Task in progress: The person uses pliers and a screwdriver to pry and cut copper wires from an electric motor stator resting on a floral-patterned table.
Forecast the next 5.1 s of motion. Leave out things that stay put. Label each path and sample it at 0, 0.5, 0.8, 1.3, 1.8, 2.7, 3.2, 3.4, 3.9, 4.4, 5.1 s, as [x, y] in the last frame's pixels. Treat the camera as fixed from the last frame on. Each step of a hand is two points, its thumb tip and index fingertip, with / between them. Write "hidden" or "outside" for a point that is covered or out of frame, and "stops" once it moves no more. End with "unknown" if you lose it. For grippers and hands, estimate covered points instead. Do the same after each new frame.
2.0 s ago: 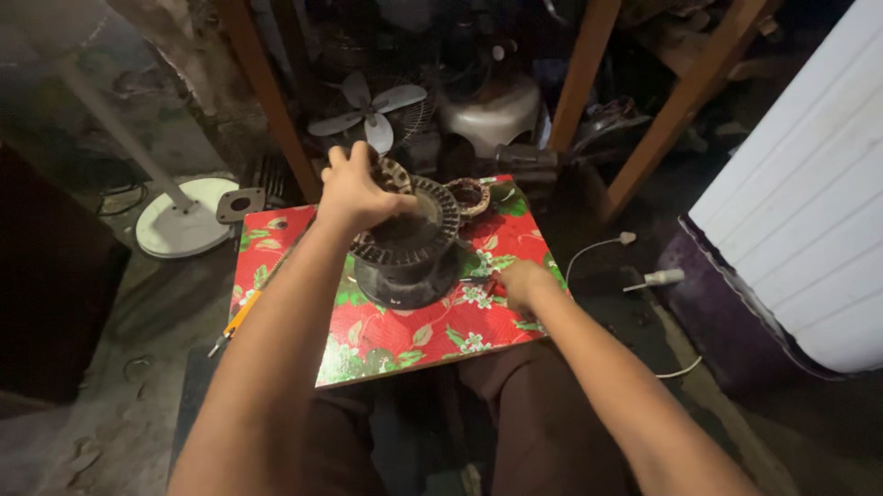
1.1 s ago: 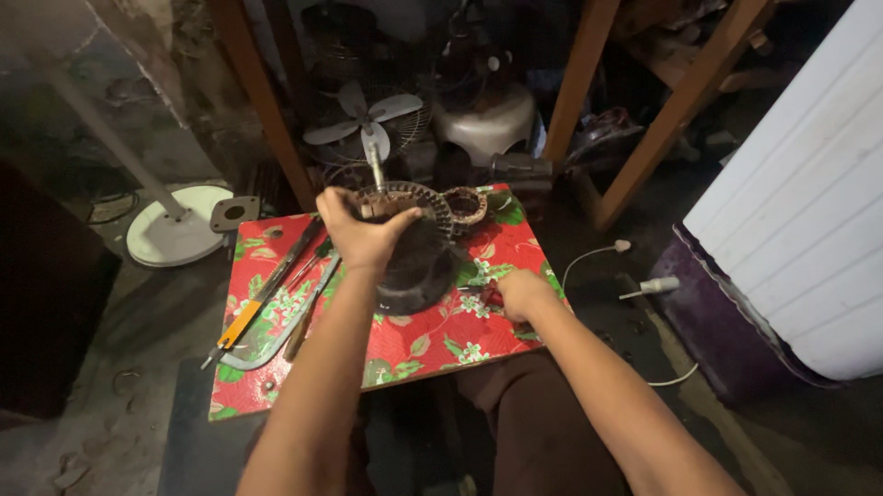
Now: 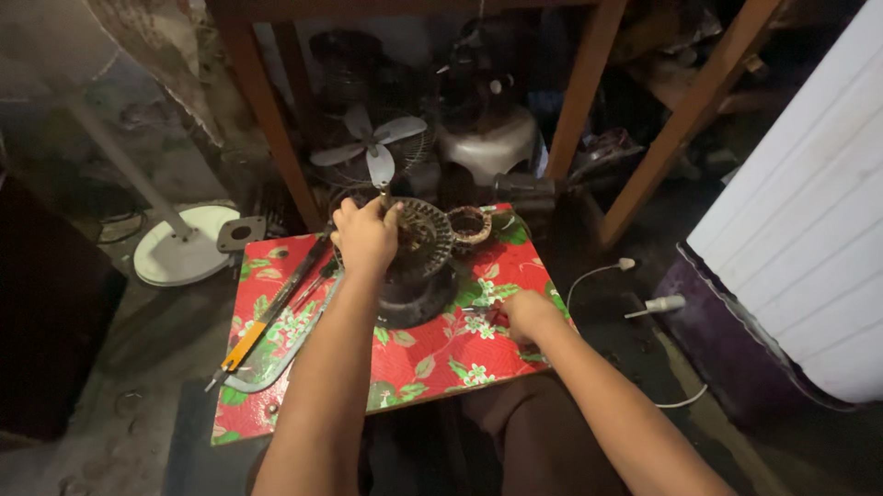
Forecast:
red-handled pliers: [493, 314] [491, 312] [490, 310] [491, 312] [494, 312] [450, 244] [452, 248] [453, 240] [450, 244] [446, 245] [442, 254]
left hand: [399, 207]/[387, 202] [401, 211]/[396, 194] [398, 208]/[394, 202] [406, 222]/[396, 206] [399, 224]/[387, 212] [398, 227]/[386, 213] [399, 228]/[389, 215] stops
right hand: [518, 332]/[513, 323] [518, 331]/[511, 321] [518, 331]/[514, 320] [509, 337]/[513, 323] [507, 337]/[511, 322] [481, 273]/[471, 252] [484, 279]/[472, 256] [487, 268]/[475, 245] [476, 266]/[478, 255] [473, 274]/[472, 255] [474, 273]/[470, 272]

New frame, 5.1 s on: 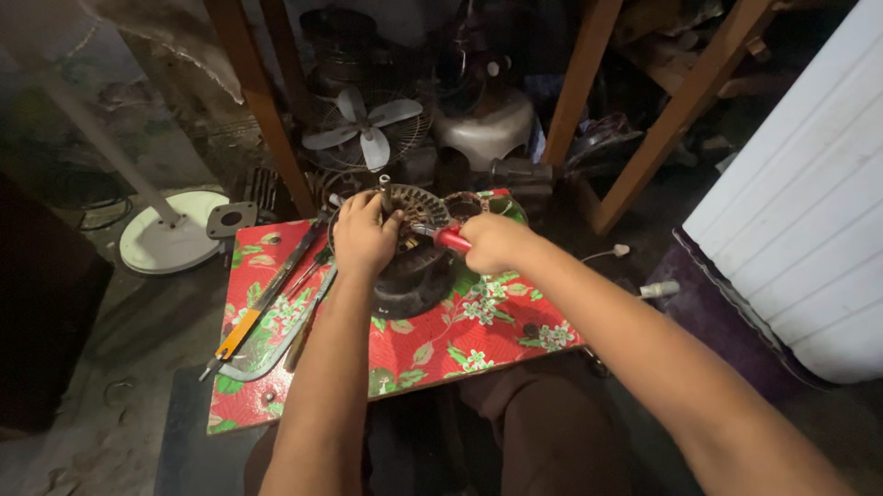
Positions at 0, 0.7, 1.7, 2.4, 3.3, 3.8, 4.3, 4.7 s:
copper-wound motor stator with shaft: [404, 229] [403, 226] [403, 225] [402, 224] [395, 225] [400, 225] [388, 193] [381, 176]
red-handled pliers: [448, 238] [449, 239] [449, 240] [453, 246] [475, 242] [513, 293] stops
left hand: [400, 214]/[389, 203] [401, 213]/[387, 199] [395, 204]/[387, 199] [396, 202]/[388, 198] [351, 177]/[369, 173] [381, 209]/[392, 203] [370, 201]/[362, 206] [404, 186]/[384, 172]
right hand: [482, 258]/[477, 257] [456, 247]/[465, 243] [471, 275]/[455, 270] [491, 290]/[461, 273] [506, 289]/[472, 265] [539, 328]/[530, 309] [534, 317]/[531, 308] [538, 317]/[536, 307]

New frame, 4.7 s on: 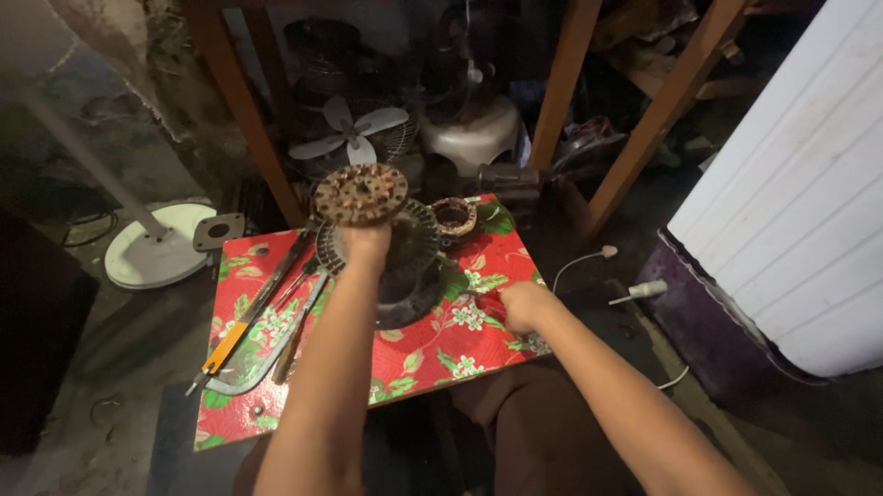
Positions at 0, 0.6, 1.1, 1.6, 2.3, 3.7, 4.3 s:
copper-wound motor stator with shaft: [360, 194] [406, 210] [412, 227] [380, 230] stops
red-handled pliers: [490, 303] [489, 302] [494, 304] [492, 309] [485, 311] [481, 324] [481, 324]
green-handled screwdriver: hidden hidden hidden hidden hidden [460, 273] [440, 254]
left hand: [383, 203]/[363, 190] [397, 233]/[388, 214] [395, 243]/[412, 201] [371, 258]/[345, 195] [377, 240]/[342, 217] [219, 245]/[207, 237] [401, 236]/[373, 183]
right hand: [519, 329]/[517, 319] [517, 327]/[512, 317] [521, 331]/[517, 321] [517, 331]/[513, 321] [510, 322]/[506, 314] [466, 279]/[463, 258] [446, 267]/[439, 249]

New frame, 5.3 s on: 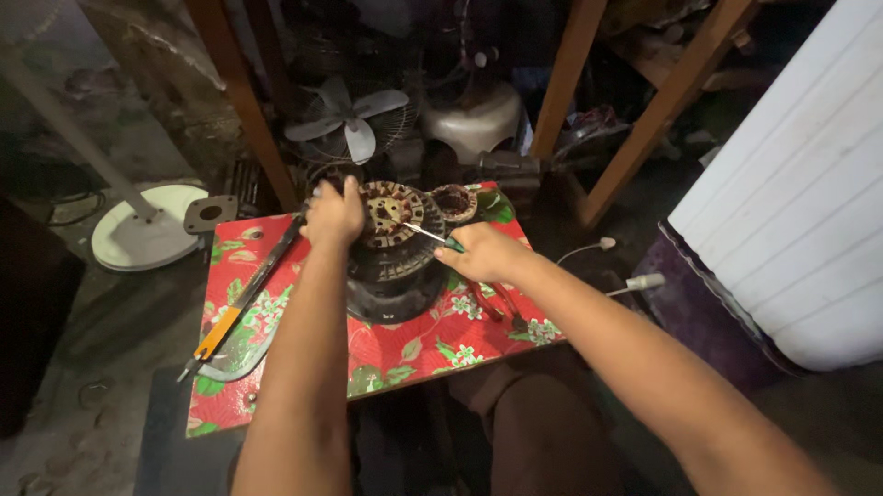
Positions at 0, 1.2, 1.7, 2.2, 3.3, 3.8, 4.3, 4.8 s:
red-handled pliers: [486, 299] [486, 299] [486, 299] [486, 299] [486, 299] [482, 290] [478, 269] [449, 243]
green-handled screwdriver: [441, 240] [435, 245] [437, 243] [431, 239] [477, 258] stops
left hand: [350, 177]/[319, 176] [342, 186]/[331, 200] [340, 186]/[326, 201] [338, 189]/[328, 201] [401, 258]/[361, 183] stops
right hand: [438, 255]/[452, 254] [432, 256]/[449, 263] [433, 257]/[444, 262] [436, 254]/[455, 249] [483, 298]/[493, 268] [467, 309]/[489, 279] [482, 289]/[485, 286] [477, 268]/[475, 256]

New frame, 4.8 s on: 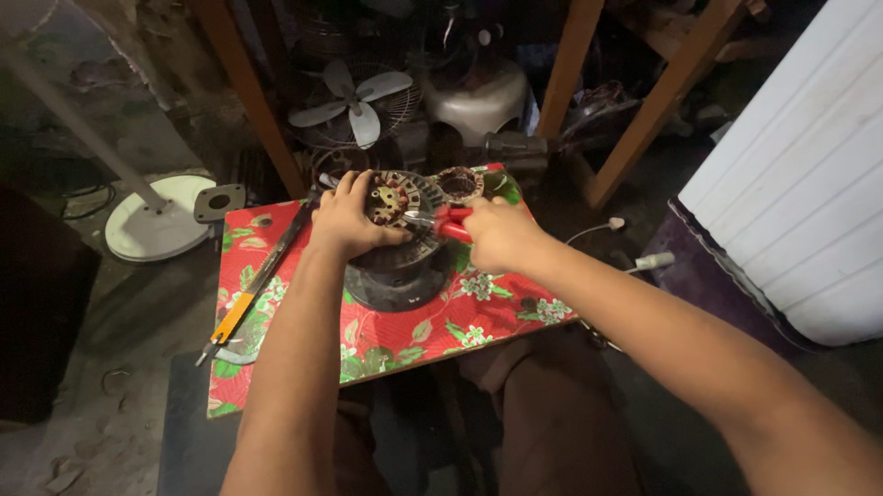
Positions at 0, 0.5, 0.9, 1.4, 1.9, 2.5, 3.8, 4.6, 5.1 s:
red-handled pliers: [448, 222] [417, 223] [412, 222] [429, 220] [440, 210] [453, 198] [446, 215] [431, 226] [416, 218]
right hand: [483, 251]/[481, 239] [466, 260]/[468, 231] [462, 256]/[460, 239] [462, 245]/[463, 238] [467, 230]/[467, 218] [487, 233]/[467, 229] [458, 250]/[456, 232] [462, 245]/[460, 227] [475, 237]/[456, 223]

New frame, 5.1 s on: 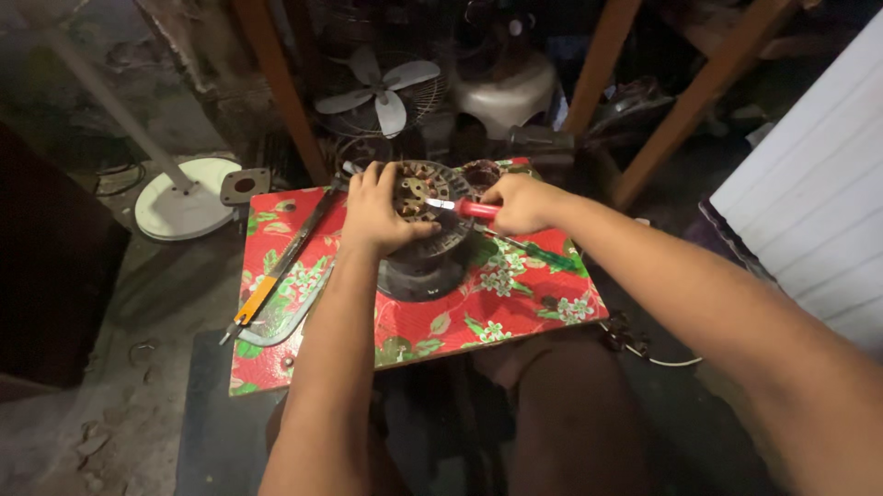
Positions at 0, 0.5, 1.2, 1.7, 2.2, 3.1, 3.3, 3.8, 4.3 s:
red-handled pliers: [473, 209] [479, 218] [472, 225] [470, 218] [462, 215] [473, 237] [473, 232] [471, 223] [465, 215]
right hand: [503, 229]/[484, 214] [502, 246]/[491, 245] [497, 239]/[465, 253] [481, 242]/[488, 243] [491, 241]/[497, 223] [519, 240]/[467, 266] [514, 232]/[462, 257] [510, 228]/[458, 237] [480, 244]/[470, 227]

